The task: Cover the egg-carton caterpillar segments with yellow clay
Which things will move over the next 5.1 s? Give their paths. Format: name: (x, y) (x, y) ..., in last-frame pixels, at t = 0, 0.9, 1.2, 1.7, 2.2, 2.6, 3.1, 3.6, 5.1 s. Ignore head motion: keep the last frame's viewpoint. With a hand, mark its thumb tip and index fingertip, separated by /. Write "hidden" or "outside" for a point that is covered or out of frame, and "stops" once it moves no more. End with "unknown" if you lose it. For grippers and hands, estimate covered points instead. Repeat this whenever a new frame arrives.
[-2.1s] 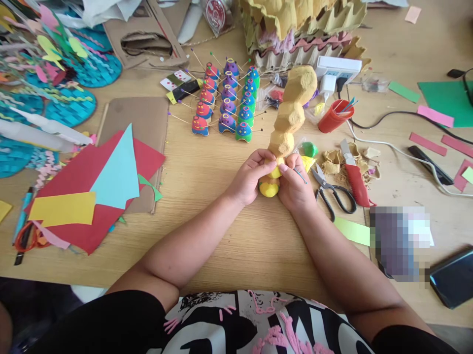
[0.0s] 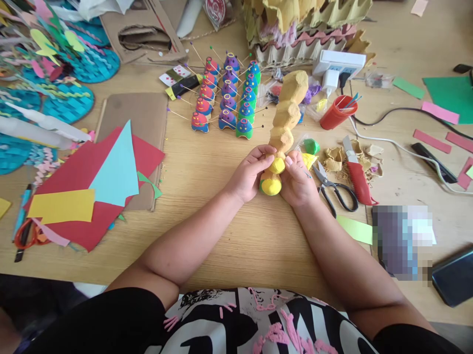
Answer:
thin blue sculpting tool: (303, 172) (301, 171) (298, 172) (304, 162) (303, 166) (304, 159) (298, 162) (297, 163) (294, 167)
left hand: (278, 153)/(270, 151) (276, 148)/(271, 149) (273, 146)/(270, 148) (272, 144)/(271, 146) (267, 148)/(269, 145) (266, 148)/(268, 144) (266, 149)/(269, 145) (267, 148)/(271, 145) (266, 148)/(269, 137)
right hand: (287, 155)/(292, 165) (282, 157)/(292, 165) (278, 160)/(291, 165) (318, 140)/(297, 152) (290, 151)/(295, 152) (297, 150)/(295, 163) (290, 154)/(290, 164) (283, 156)/(287, 164) (278, 161)/(283, 170)

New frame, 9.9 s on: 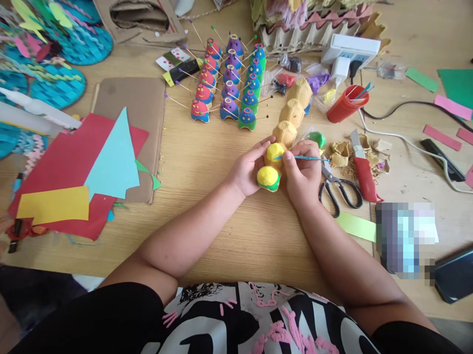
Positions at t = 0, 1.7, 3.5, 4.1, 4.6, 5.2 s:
right hand: (285, 152)/(286, 158) (287, 151)/(289, 159) (293, 149)/(290, 157) (296, 149)/(294, 157) stops

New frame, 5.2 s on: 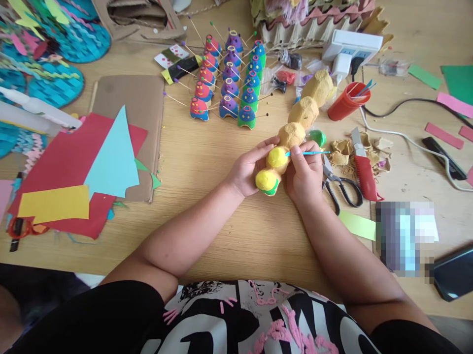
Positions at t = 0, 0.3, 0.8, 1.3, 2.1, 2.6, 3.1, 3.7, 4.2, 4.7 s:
yellow egg-carton caterpillar strip: (293, 132) (293, 132) (293, 131) (293, 132) (288, 131) (287, 132) (286, 132) (287, 129) (286, 122) (289, 115)
thin blue sculpting tool: (307, 153) (306, 152) (307, 152) (307, 152) (306, 157) (304, 161) (303, 162) (329, 155) (314, 162) (310, 164)
left hand: (270, 141)/(279, 133) (269, 141)/(278, 131) (269, 139)/(278, 132) (271, 140)/(279, 132) (276, 139)/(276, 131) (274, 139)/(276, 131) (277, 140)/(276, 136) (277, 139)/(276, 133) (267, 130)/(272, 125) (277, 133)/(274, 131)
right hand: (296, 144)/(297, 154) (299, 143)/(297, 155) (301, 142)/(298, 154) (301, 141)/(298, 155) (296, 146)/(296, 158) (285, 148)/(289, 161) (285, 153)/(286, 163) (326, 140)/(317, 150) (301, 140)/(284, 158) (291, 141)/(281, 153)

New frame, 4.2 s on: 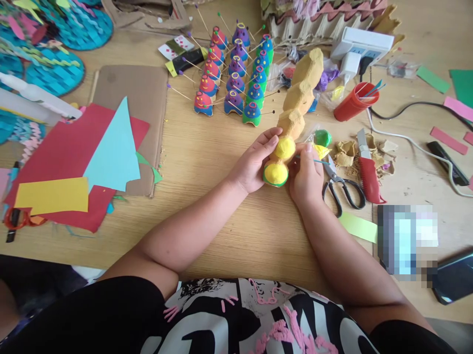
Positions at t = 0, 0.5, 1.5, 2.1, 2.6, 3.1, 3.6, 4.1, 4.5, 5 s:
yellow egg-carton caterpillar strip: (293, 120) (296, 113) (299, 111) (297, 112) (296, 112) (298, 114) (296, 122) (300, 119) (299, 118) (306, 113)
left hand: (273, 128)/(278, 123) (284, 131)/(280, 129) (289, 140)/(277, 133) (287, 137)/(279, 133) (288, 134)/(276, 135) (289, 134)/(276, 132) (302, 152)/(278, 139) (304, 151)/(275, 141) (307, 156)/(280, 134) (296, 137)/(278, 131)
right hand: (307, 140)/(288, 157) (298, 140)/(286, 152) (308, 137)/(289, 145) (300, 140)/(288, 148) (300, 139)/(289, 146) (301, 137)/(287, 142) (309, 130)/(291, 143) (308, 132)/(289, 142) (306, 134)/(288, 143) (306, 137)/(292, 142)

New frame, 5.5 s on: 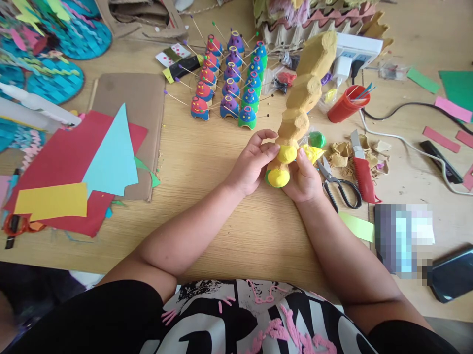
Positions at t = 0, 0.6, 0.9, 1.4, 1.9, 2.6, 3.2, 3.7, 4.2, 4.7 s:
yellow egg-carton caterpillar strip: (297, 112) (296, 109) (297, 104) (292, 104) (294, 104) stops
left hand: (285, 137)/(272, 135) (288, 142)/(274, 130) (285, 143)/(271, 131) (276, 152)/(267, 136) (280, 149)/(270, 139) (281, 148)/(268, 139) (279, 144)/(270, 139) (282, 148)/(270, 139) (282, 149)/(271, 137) (280, 143)/(270, 140)
right hand: (292, 139)/(286, 150) (292, 142)/(288, 150) (291, 144)/(285, 153) (285, 151)/(284, 162) (286, 151)/(285, 160) (283, 151)/(285, 161) (293, 146)/(286, 156) (292, 146)/(283, 157) (289, 146)/(282, 158) (288, 146)/(281, 156)

